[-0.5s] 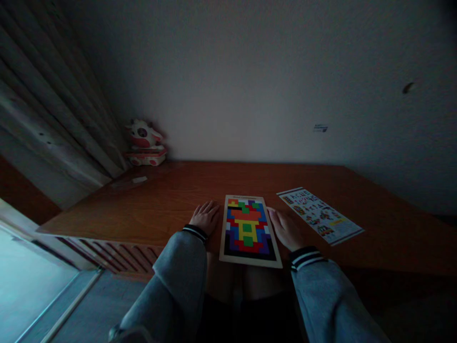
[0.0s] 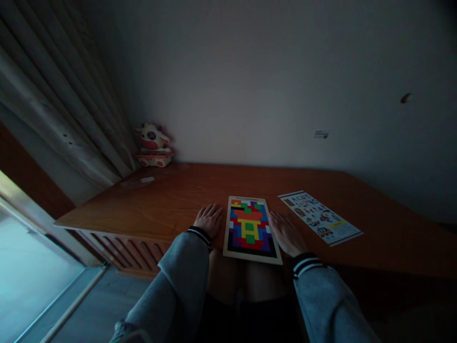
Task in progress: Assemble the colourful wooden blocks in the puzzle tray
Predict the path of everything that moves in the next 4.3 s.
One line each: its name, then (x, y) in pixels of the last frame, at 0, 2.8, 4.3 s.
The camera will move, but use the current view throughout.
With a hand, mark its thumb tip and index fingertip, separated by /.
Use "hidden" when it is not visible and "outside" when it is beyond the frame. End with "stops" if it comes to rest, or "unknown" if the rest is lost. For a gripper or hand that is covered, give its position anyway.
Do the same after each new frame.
wooden puzzle tray: (251, 228) (256, 204) (257, 197)
bunch of colourful wooden blocks: (250, 228) (255, 207) (217, 204)
black bar block: (238, 209) (242, 192) (230, 192)
left hand: (220, 217)/(222, 209) (227, 223)/(228, 211) (228, 230)/(231, 215)
right hand: (271, 221)/(268, 215) (256, 228)/(255, 216) (246, 216)/(251, 212)

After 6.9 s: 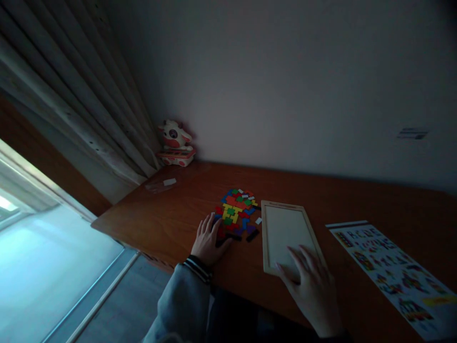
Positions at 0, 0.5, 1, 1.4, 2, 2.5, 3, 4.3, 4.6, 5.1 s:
left hand: (229, 240)/(222, 219) (231, 241)/(221, 220) (231, 241)/(226, 223) (232, 244)/(230, 224) (225, 236)/(226, 224) (225, 236)/(226, 223) (227, 229)/(227, 216) (233, 202)/(228, 194) stops
right hand: (281, 267)/(291, 250) (282, 275)/(298, 252) (282, 276)/(299, 253) (282, 279)/(297, 254) (255, 223)/(259, 211) (252, 236)/(251, 219) (258, 232)/(253, 222) (263, 228)/(260, 225) stops

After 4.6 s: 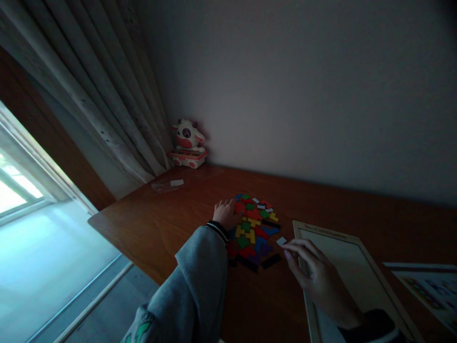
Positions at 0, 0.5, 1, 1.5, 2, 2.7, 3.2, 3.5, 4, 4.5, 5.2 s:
orange U-shaped block: hidden hidden hidden hidden hidden hidden (274, 207) (315, 230) (311, 234) (313, 236) (308, 247)
orange U-shaped block: hidden hidden hidden hidden hidden hidden (279, 214) (320, 237) (319, 245) (322, 247) (343, 248)
left hand: (244, 211)/(237, 200) (244, 212)/(237, 203) (244, 211)/(240, 203) (245, 213)/(241, 204) (245, 214)/(244, 206) (246, 206)/(245, 201) (278, 208)/(270, 203) (322, 232)/(307, 222) (320, 240)/(312, 233) (325, 249)/(314, 244) (310, 247)/(304, 248)
right hand: (287, 255)/(283, 249) (289, 256)/(284, 250) (288, 256)/(283, 252) (288, 257)/(282, 252) (287, 257)/(281, 253) (292, 275)/(288, 246) (299, 255)/(294, 235) (324, 242)/(313, 239) (326, 250)/(317, 253) (329, 246)/(320, 248) (356, 252)/(349, 252)

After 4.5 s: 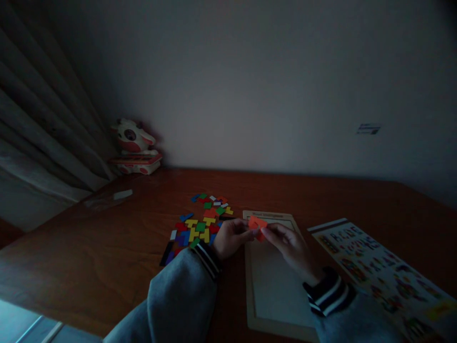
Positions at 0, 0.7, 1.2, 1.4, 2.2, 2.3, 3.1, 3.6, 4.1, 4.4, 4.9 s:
orange U-shaped block: (254, 224) (254, 234) (251, 232) (252, 234) (259, 245) (258, 244) (253, 224) stops
orange U-shaped block: (261, 232) (280, 227) (275, 223) (273, 226) (267, 232) (267, 233) (262, 243) (269, 243) (274, 245) (283, 230) (282, 228)
left hand: (261, 233)/(257, 230) (254, 234)/(252, 236) (249, 234)/(249, 233) (248, 236)/(250, 230) (255, 246)/(256, 239) (255, 246)/(257, 242) (256, 250)/(258, 232) (255, 249)/(257, 234) stops
right hand: (265, 230)/(261, 233) (287, 228)/(285, 230) (283, 227)/(282, 228) (280, 228)/(277, 218) (272, 237)/(269, 229) (272, 237)/(269, 229) (262, 250)/(254, 236) (269, 248)/(263, 241) (280, 247)/(269, 241) (286, 231)/(282, 229) (288, 227)/(288, 227)

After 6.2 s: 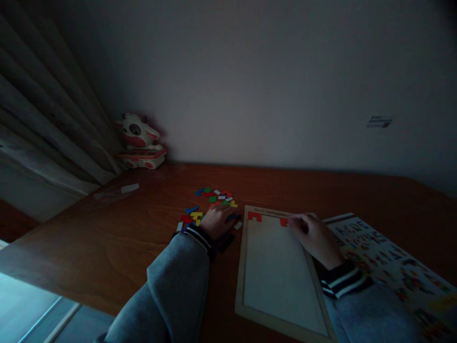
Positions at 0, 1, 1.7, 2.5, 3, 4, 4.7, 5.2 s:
black bar block: (233, 216) (257, 231) (269, 221) (281, 210) (300, 204) (281, 216) (282, 213) (288, 212)
black bar block: (226, 243) (226, 243) (226, 243) (226, 243) (225, 242) (252, 233) (248, 229) (249, 229)
left hand: (233, 219)/(240, 213) (260, 234)/(262, 230) (231, 212)/(232, 207) (225, 260)/(232, 232) (230, 257)/(229, 230) (257, 233)/(256, 225) (252, 227)/(252, 223) (254, 237)/(255, 226)
right hand: (292, 220)/(291, 219) (270, 239)/(268, 236) (280, 224)/(280, 223) (292, 213)/(293, 213) (310, 207)/(312, 209) (286, 222)/(283, 216) (285, 220)/(281, 212) (293, 222)/(284, 212)

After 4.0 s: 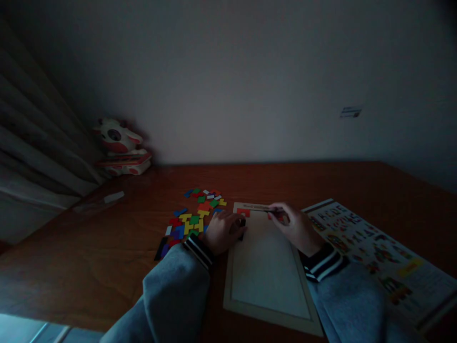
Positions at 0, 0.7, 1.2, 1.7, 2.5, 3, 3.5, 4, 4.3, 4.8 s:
black bar block: (266, 210) (267, 207) (273, 205) (279, 236) (283, 229) stops
left hand: (246, 229)/(245, 221) (241, 223)/(241, 220) (243, 233)/(244, 223) (241, 233)/(243, 221) (241, 232)/(243, 220) (241, 233)/(242, 219) (228, 218)/(224, 213) (213, 216)/(214, 220) (223, 217)/(224, 212) (228, 218)/(226, 206)
right hand: (272, 215)/(269, 210) (271, 213)/(267, 206) (277, 215)/(269, 205) (274, 246)/(275, 243) (281, 229)/(281, 214) (280, 227)/(279, 218) (279, 220)/(280, 217) stops

